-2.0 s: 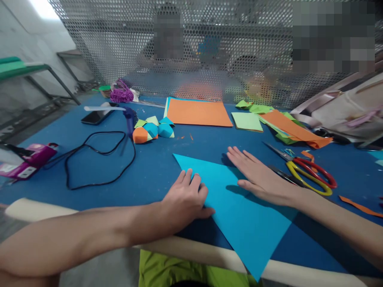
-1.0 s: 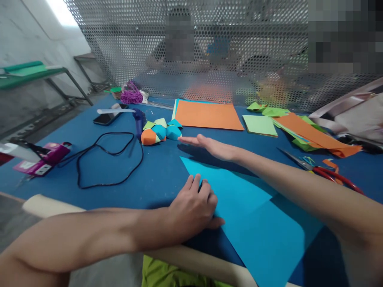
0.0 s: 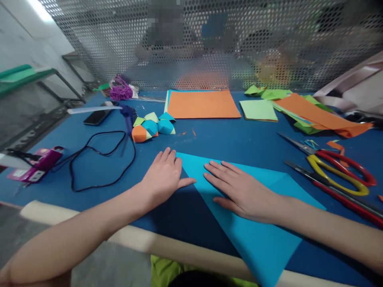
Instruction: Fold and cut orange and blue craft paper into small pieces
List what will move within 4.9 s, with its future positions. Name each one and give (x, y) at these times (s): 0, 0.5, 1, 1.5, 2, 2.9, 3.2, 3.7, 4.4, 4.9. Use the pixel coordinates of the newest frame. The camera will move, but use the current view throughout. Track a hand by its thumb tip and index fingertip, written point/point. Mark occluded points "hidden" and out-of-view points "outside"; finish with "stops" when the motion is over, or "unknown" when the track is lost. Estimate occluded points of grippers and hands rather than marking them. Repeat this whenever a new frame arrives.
orange, blue and green origami piece: (150, 128) (150, 128) (150, 128) (150, 128) (146, 120) stops
left hand: (194, 179)/(178, 161) (201, 191)/(187, 157) (200, 193)/(187, 156) (204, 196)/(188, 157) (174, 149)/(169, 144) (185, 173)/(179, 155) (179, 170)/(176, 153) (171, 153)/(176, 153) (172, 150)/(175, 155) (196, 177)/(182, 163)
right hand: (212, 199)/(201, 177) (210, 198)/(199, 174) (229, 193)/(227, 158) (231, 200)/(229, 159) (215, 211)/(206, 177) (215, 213)/(202, 186) stops

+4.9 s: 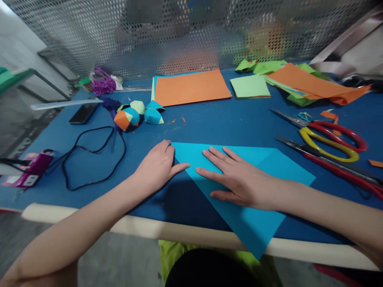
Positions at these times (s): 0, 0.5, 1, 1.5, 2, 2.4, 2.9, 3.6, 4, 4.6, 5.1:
large folded blue paper sheet: (244, 190) (244, 190) (244, 190) (244, 190) (244, 190) (244, 190) (244, 190) (244, 190) (244, 190) (246, 190) (252, 183)
left hand: (187, 165)/(173, 153) (196, 181)/(175, 147) (194, 183)/(175, 147) (194, 181)/(174, 147) (193, 181)/(173, 148) (190, 177)/(176, 147) (194, 181)/(180, 145) (219, 182)/(212, 148) (183, 158)/(173, 135) (216, 190)/(227, 175) (222, 239)/(240, 192)
right hand: (210, 194)/(194, 171) (212, 195)/(196, 173) (199, 192)/(191, 153) (189, 168)/(193, 139) (228, 173)/(228, 137) (183, 188)/(183, 150) (241, 180)/(240, 144) (220, 190)/(218, 155) (224, 193)/(219, 154) (254, 185)/(249, 151) (271, 145)/(259, 139)

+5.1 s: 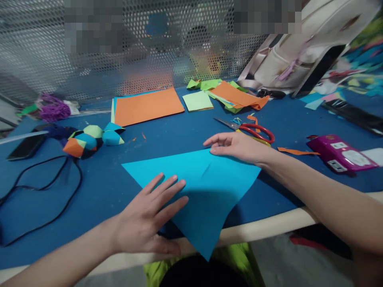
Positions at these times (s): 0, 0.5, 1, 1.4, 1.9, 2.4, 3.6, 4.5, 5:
large folded blue paper sheet: (197, 187) (182, 184) (127, 100) (170, 161) (170, 158) (169, 157) (181, 164) (183, 174) (186, 173)
left hand: (179, 248)/(188, 198) (158, 195)/(166, 174) (97, 110)/(113, 111) (154, 152)/(146, 152) (157, 147)/(154, 146) (154, 148)/(152, 147) (158, 158)/(157, 159) (155, 166)/(165, 165) (160, 179)/(174, 173)
right hand: (208, 152)/(202, 148) (216, 137)/(207, 137) (217, 57)/(228, 79) (214, 136)/(209, 126) (221, 137)/(217, 127) (201, 137)/(199, 135) (209, 137)/(207, 137) (220, 146)/(215, 148) (216, 160)/(204, 159)

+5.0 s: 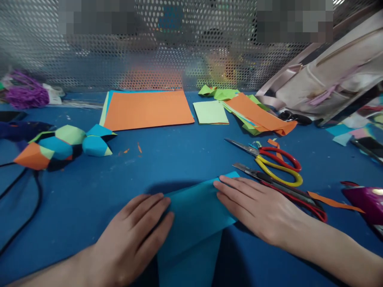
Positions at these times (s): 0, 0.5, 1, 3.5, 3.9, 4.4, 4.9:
large folded blue paper sheet: (194, 227) (195, 225) (193, 229) (193, 220) (190, 229) (191, 228) (192, 225)
left hand: (153, 230)/(175, 218) (157, 248)/(173, 233) (157, 257)/(174, 228) (152, 229)/(171, 215) (157, 243)/(169, 215) (157, 238)/(168, 212) (154, 227)/(170, 215)
right hand: (236, 207)/(216, 197) (239, 216)/(211, 200) (239, 216)/(210, 204) (229, 214)/(208, 200) (234, 215)/(209, 202) (236, 213)/(207, 202) (231, 213)/(206, 201)

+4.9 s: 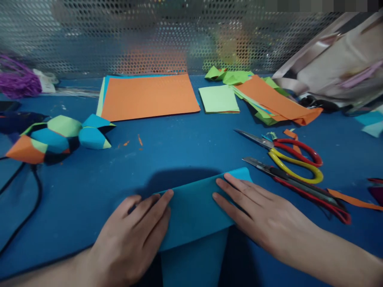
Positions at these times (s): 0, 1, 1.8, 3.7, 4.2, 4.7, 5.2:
large folded blue paper sheet: (196, 223) (196, 224) (196, 220) (203, 210) (202, 211) (197, 216) (198, 224)
left hand: (156, 226)/(173, 212) (157, 208)/(171, 212) (153, 212)/(170, 213) unknown
right hand: (239, 212)/(212, 198) (231, 212)/(202, 191) (213, 219)/(192, 196) (232, 215)/(218, 189) (229, 210)/(216, 186) (230, 210)/(210, 185) (238, 212)/(200, 191)

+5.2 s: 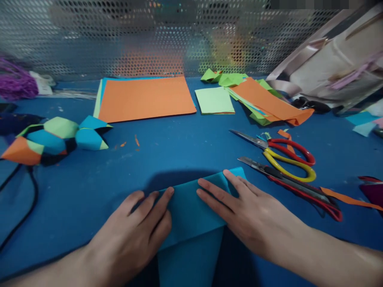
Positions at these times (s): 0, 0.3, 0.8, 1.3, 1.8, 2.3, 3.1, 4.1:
large folded blue paper sheet: (193, 223) (192, 225) (188, 226) (196, 222) (196, 219) (196, 221) (198, 221) (177, 226)
left hand: (157, 223)/(169, 214) (158, 237)/(168, 210) (143, 223)/(162, 211) (184, 237)/(183, 205) (180, 229)/(177, 210) (176, 231)/(181, 204) (179, 229)/(184, 204) (114, 190)/(148, 164)
right hand: (232, 211)/(196, 191) (236, 211)/(197, 192) (236, 212)/(197, 191) (227, 212)/(204, 191) (168, 276)/(167, 195) (191, 250)/(190, 185) (219, 212)/(233, 168) (243, 159)/(229, 157)

